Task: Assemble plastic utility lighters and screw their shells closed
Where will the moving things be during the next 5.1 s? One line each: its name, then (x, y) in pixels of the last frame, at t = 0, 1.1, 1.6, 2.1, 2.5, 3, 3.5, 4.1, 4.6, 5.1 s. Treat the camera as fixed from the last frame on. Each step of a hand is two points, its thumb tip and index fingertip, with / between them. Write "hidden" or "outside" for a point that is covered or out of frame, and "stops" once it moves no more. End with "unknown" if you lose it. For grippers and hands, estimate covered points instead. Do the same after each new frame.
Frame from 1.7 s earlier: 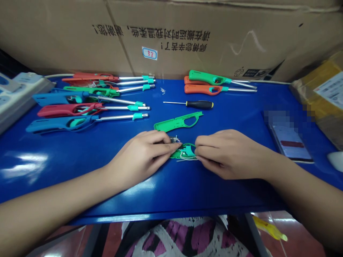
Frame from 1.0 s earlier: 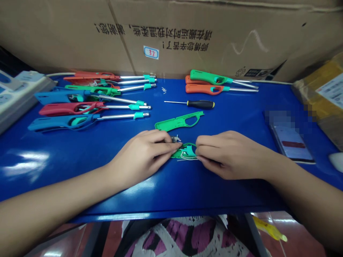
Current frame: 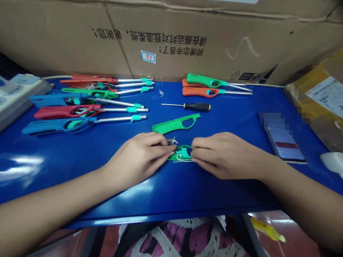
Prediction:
green lighter body with metal nozzle: (182, 153) (181, 153) (182, 153) (182, 153) (181, 152) (182, 147) stops
right hand: (195, 159)/(200, 161) (196, 157)/(196, 159) (201, 156)/(202, 162) (195, 155)/(195, 158) (190, 153)/(193, 152) (190, 146)/(195, 148) (186, 146)/(192, 146) (207, 147)/(207, 148) (205, 146)/(210, 150) (197, 153)/(196, 153)

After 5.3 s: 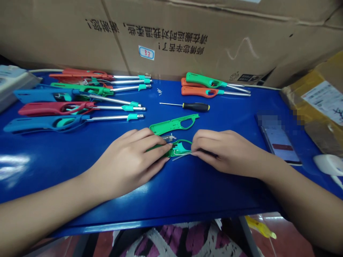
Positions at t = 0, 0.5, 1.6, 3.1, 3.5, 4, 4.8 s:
translucent lighter fuel tank: (167, 138) (167, 138) (167, 138) (163, 141) (158, 139) (158, 142) (157, 142)
left hand: (166, 158)/(173, 148) (167, 158)/(174, 149) (165, 160)/(174, 150) (161, 148)/(168, 141) (159, 141)/(161, 139) (162, 144)/(161, 140) (161, 145)/(160, 140)
right hand: (195, 154)/(195, 156) (194, 152)/(192, 153) (193, 155)/(191, 154) (200, 149)/(194, 152) (198, 157)/(193, 154) (195, 157)/(185, 156) (194, 157)/(187, 155)

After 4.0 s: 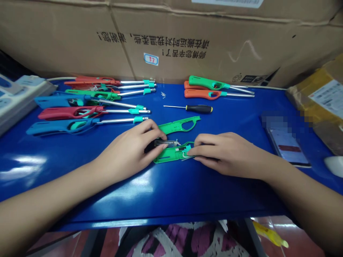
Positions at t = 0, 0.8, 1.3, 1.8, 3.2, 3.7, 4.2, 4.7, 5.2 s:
green lighter body with metal nozzle: (183, 152) (182, 151) (183, 149) (185, 147) stops
translucent lighter fuel tank: (162, 143) (163, 143) (167, 141) (167, 149) (172, 153) (174, 155) stops
left hand: (166, 145)/(166, 142) (165, 146)/(164, 141) (167, 147)/(172, 140) (172, 155)/(181, 147) (172, 158)/(184, 150) (174, 160)/(185, 153) stops

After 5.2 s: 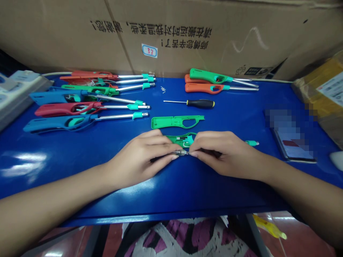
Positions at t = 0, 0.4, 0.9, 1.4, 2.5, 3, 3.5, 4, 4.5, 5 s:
translucent lighter fuel tank: (176, 153) (176, 154) (175, 153) (171, 151) (171, 152) (171, 152) (172, 152) (172, 147) (170, 141) (170, 141)
left hand: (175, 158)/(186, 152) (176, 159)/(187, 153) (176, 160)/(186, 152) (177, 157)/(184, 149) (179, 158)/(186, 151) (179, 158)/(186, 152) (178, 157)/(187, 150) (174, 152)/(186, 143) (172, 146)/(179, 140) (173, 145)/(179, 138)
right hand: (194, 154)/(191, 158) (194, 155)/(192, 159) (194, 154)/(192, 157) (195, 151)/(191, 154) (194, 154)/(190, 154) (195, 151)/(189, 155) (194, 153)/(190, 153) (194, 150)/(189, 147) (197, 142)/(190, 131) (195, 146)/(189, 135)

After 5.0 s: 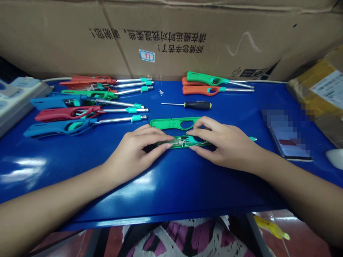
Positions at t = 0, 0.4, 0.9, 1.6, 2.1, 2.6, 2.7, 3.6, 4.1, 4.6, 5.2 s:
green lighter shell half: (175, 124) (175, 124) (175, 124) (175, 124) (175, 124) (175, 124) (175, 124) (179, 124) (188, 115) (184, 129) (183, 138)
left hand: (171, 146)/(177, 140) (171, 147)/(176, 142) (170, 146)/(175, 142) (168, 148)/(174, 143) (167, 147)/(174, 139) (176, 161)/(187, 145) (177, 161)/(188, 144) (167, 148)/(169, 135) (165, 146)/(172, 139) (166, 144)/(173, 124) (168, 146)/(173, 134)
right hand: (193, 147)/(188, 136) (193, 148)/(187, 136) (193, 163)/(179, 144) (197, 146)/(189, 135) (207, 139)/(200, 134) (201, 142)/(199, 142) (202, 142)/(200, 143) (202, 129)/(194, 127) (205, 123)/(208, 123) (204, 119)/(209, 123) (195, 145)/(188, 131)

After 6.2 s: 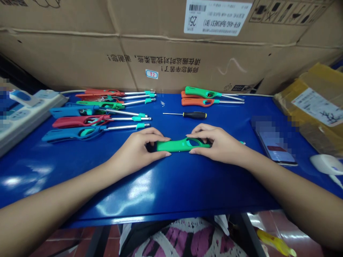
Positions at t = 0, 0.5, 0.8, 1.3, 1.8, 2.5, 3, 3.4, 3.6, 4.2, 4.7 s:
left hand: (172, 154)/(173, 141) (169, 152)/(174, 141) (168, 153)/(172, 142) (169, 152)/(172, 142) (167, 151)/(171, 144) (170, 154)/(171, 149) (170, 153)/(171, 149) (175, 157)/(177, 151) (174, 156)/(176, 149) (171, 155)/(178, 148) (172, 153)/(177, 143)
right hand: (191, 152)/(184, 138) (192, 151)/(187, 141) (193, 151)/(187, 140) (193, 151)/(186, 144) (193, 151)/(186, 146) (193, 151)/(191, 149) (191, 152)/(191, 148) (188, 156)/(188, 153) (188, 152)/(191, 151) (188, 152)/(184, 147) (191, 150)/(189, 149)

